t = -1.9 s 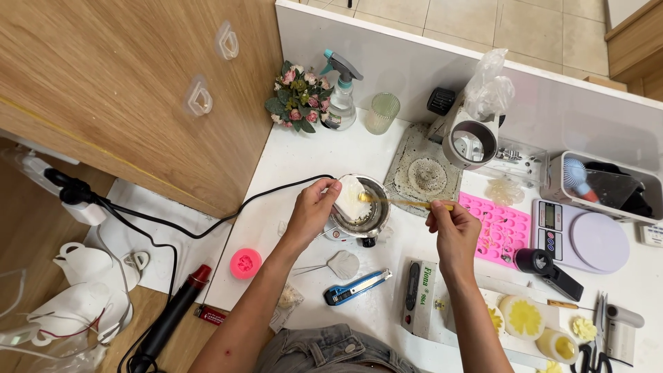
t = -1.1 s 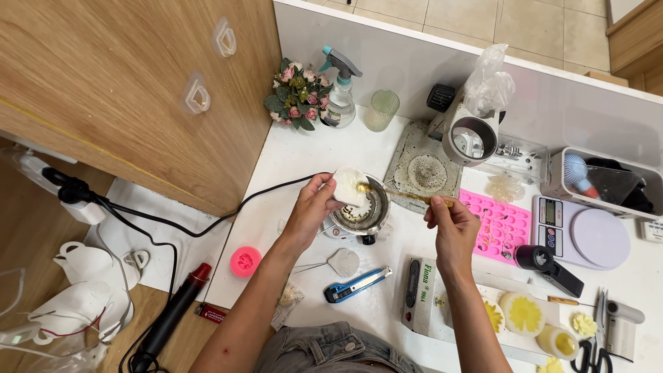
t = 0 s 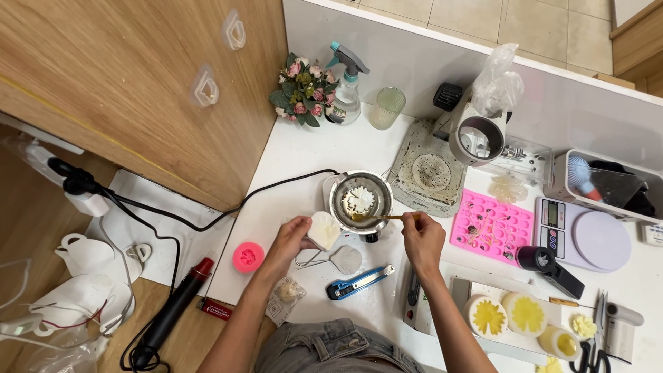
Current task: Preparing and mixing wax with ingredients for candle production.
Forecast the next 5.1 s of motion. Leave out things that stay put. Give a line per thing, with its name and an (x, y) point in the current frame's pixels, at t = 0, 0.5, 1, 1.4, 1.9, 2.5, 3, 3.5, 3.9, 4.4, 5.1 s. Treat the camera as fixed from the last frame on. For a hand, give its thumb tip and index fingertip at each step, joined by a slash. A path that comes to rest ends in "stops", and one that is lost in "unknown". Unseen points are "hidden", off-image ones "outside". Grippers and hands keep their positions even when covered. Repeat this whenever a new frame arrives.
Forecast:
white silicone mold: (323, 230) (325, 232) (336, 208) (351, 206) (353, 201) (353, 195) (351, 195) (348, 190) (328, 231) (329, 241) (359, 199)
long gold spoon: (388, 218) (383, 220) (390, 206) (402, 203) (409, 199) (407, 196) (412, 199) (411, 206) (388, 214) (377, 218) (407, 196)
left hand: (309, 218)/(318, 223) (308, 222)/(319, 225) (319, 194)/(330, 199) (335, 188)/(346, 197) (337, 186)/(344, 193) (336, 182)/(345, 187) (334, 183)/(343, 186) (328, 180)/(339, 183) (313, 219)/(321, 224) (312, 232)/(321, 235) (343, 182)/(351, 192)
right hand: (407, 214)/(405, 219) (405, 219)/(398, 227) (422, 205)/(414, 213) (432, 203)/(427, 205) (440, 200)/(432, 202) (437, 199)/(429, 200) (444, 199)/(435, 203) (444, 204)/(436, 208) (409, 209)/(407, 215) (400, 216)/(395, 223) (438, 197)/(429, 201)

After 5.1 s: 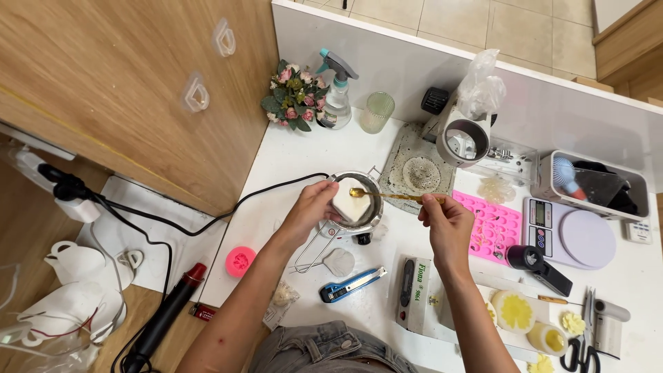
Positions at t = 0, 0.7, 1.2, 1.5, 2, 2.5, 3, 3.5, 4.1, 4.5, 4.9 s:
white silicone mold: (351, 200) (353, 195) (353, 186) (356, 187) (344, 179) (326, 194) (325, 245) (327, 245) (358, 201) stops
long gold spoon: (398, 196) (398, 194) (404, 199) (400, 190) (402, 195) (388, 206) (380, 220) (372, 222) (395, 200) (402, 194) (404, 190)
left hand: (335, 183)/(344, 193) (337, 180)/(346, 188) (337, 173)/(346, 181) (341, 175)/(348, 180) (331, 170)/(337, 174) (309, 189)/(317, 190) (308, 235)/(317, 239) (311, 236)/(320, 238) (338, 187)/(349, 191) (340, 183)/(354, 194) (340, 178)/(352, 193)
right hand: (427, 196)/(419, 200) (428, 193)/(420, 197) (434, 195)/(427, 202) (430, 188)/(423, 193) (432, 192)/(426, 198) (409, 207)/(408, 207) (401, 218)/(401, 223) (396, 219)/(389, 227) (426, 197)/(418, 205) (433, 195)/(425, 201) (435, 193)/(428, 195)

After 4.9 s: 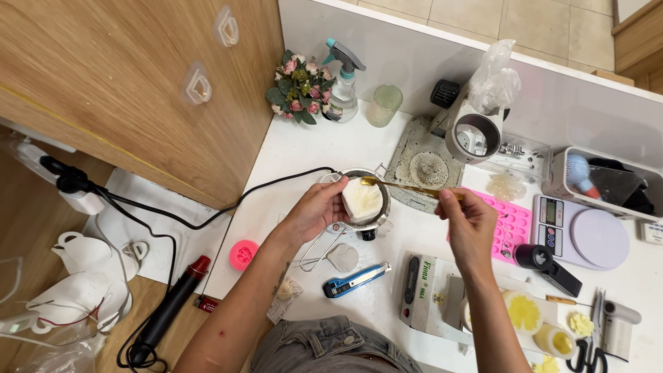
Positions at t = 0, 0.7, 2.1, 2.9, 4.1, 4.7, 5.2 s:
white silicone mold: (362, 199) (331, 228) (356, 201) (361, 203) (360, 203) (368, 192) (342, 211)
long gold spoon: (412, 189) (393, 210) (409, 190) (410, 189) (418, 194) (408, 193) (421, 191)
left hand: (345, 175)/(358, 191) (316, 209)/(331, 217) (339, 180)/(348, 195) (349, 177)/(357, 192) (349, 175)/(357, 194) (348, 178)/(362, 181) (324, 200)/(337, 201)
right hand: (444, 192)/(437, 194) (419, 207)/(414, 211) (441, 192)/(433, 198) (445, 193)/(438, 196) (454, 192)/(446, 198) (443, 190)/(434, 198) (463, 197)/(455, 203)

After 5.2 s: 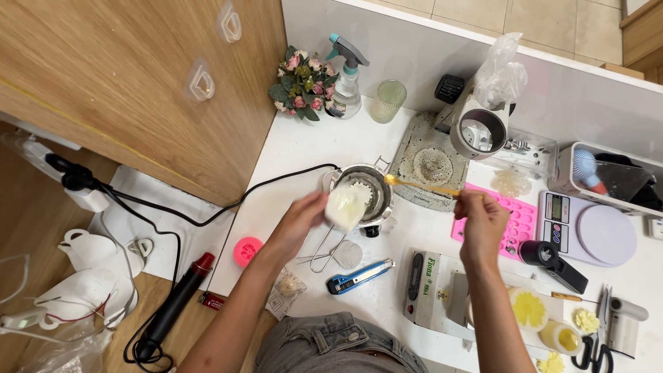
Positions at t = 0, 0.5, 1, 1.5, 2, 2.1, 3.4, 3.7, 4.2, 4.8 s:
white silicone mold: (345, 206) (344, 249) (349, 252) (339, 219) (372, 170) (368, 171) (361, 167) (360, 170) (359, 170) (347, 235)
long gold spoon: (425, 186) (383, 211) (379, 212) (404, 190) (415, 185) (414, 188) (415, 193) (419, 183) (413, 188) (390, 204)
left hand: (327, 195)/(339, 196) (327, 235)/(339, 241) (332, 241)/(344, 243) (321, 207)/(334, 214) (354, 180)/(362, 168) (357, 184)/(358, 158) (358, 187)/(348, 154) (357, 189)/(349, 154) (354, 191)/(347, 156) (340, 250)/(337, 219)
right hand: (467, 193)/(458, 199) (405, 206)/(403, 211) (403, 209)/(400, 216) (441, 192)/(433, 196) (449, 189)/(440, 193) (449, 190)/(439, 196) (452, 199)/(444, 201) (454, 191)/(444, 195) (448, 190)/(439, 194) (418, 202)/(412, 207)

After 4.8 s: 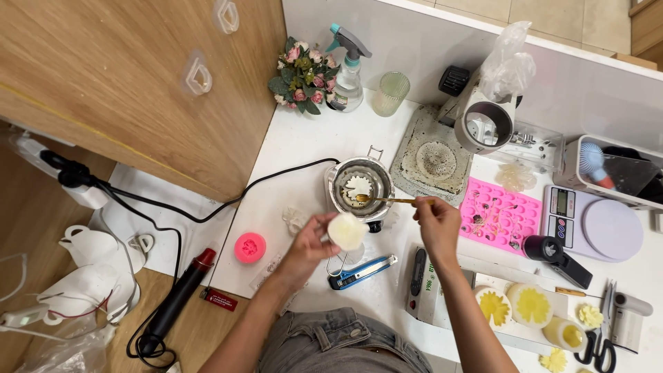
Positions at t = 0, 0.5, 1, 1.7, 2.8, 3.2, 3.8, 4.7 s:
white silicone mold: (347, 232) (352, 248) (353, 239) (352, 178) (352, 172) (337, 214) (346, 247) (355, 175)
long gold spoon: (392, 200) (383, 207) (383, 202) (409, 195) (415, 187) (409, 192) (381, 206) (413, 183)
left hand: (340, 247)/(337, 215) (342, 263)/(344, 234) (343, 256)/(343, 225) (344, 198)/(337, 165) (347, 191)/(340, 156) (332, 231)/(329, 197) (335, 263)/(339, 232) (348, 194)/(342, 166)
right hand: (420, 198)/(414, 203) (403, 205)/(401, 211) (414, 204)/(406, 209) (445, 199)/(436, 204) (450, 191)/(442, 194) (438, 195)/(429, 198) (402, 204)/(400, 210) (445, 188)/(437, 192)

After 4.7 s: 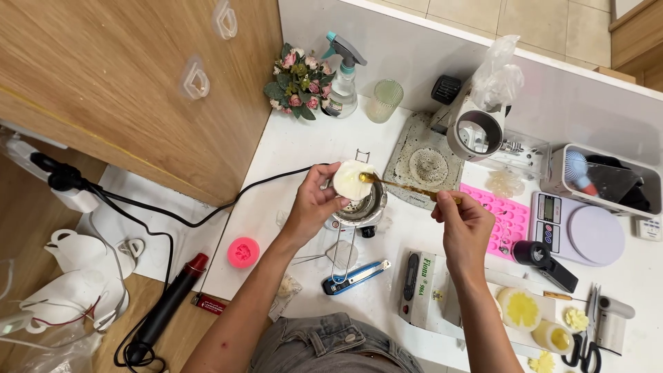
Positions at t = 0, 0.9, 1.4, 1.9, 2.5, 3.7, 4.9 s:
white silicone mold: (353, 180) (359, 168) (356, 168) (355, 167) (352, 173) (360, 264) (364, 181)
long gold spoon: (410, 189) (411, 193) (415, 195) (415, 196) (424, 189) (375, 210) (410, 202)
left hand: (346, 199)/(341, 171) (353, 190)/(346, 158) (354, 189)/(346, 157) (353, 189)/(343, 158) (348, 194)/(339, 161) (347, 278)/(354, 248) (359, 202)/(351, 170)
right hand: (442, 194)/(434, 197) (446, 199)/(437, 202) (450, 201)/(441, 204) (450, 203)/(441, 204) (461, 192)/(450, 197) (399, 208)/(396, 215) (447, 206)/(437, 210)

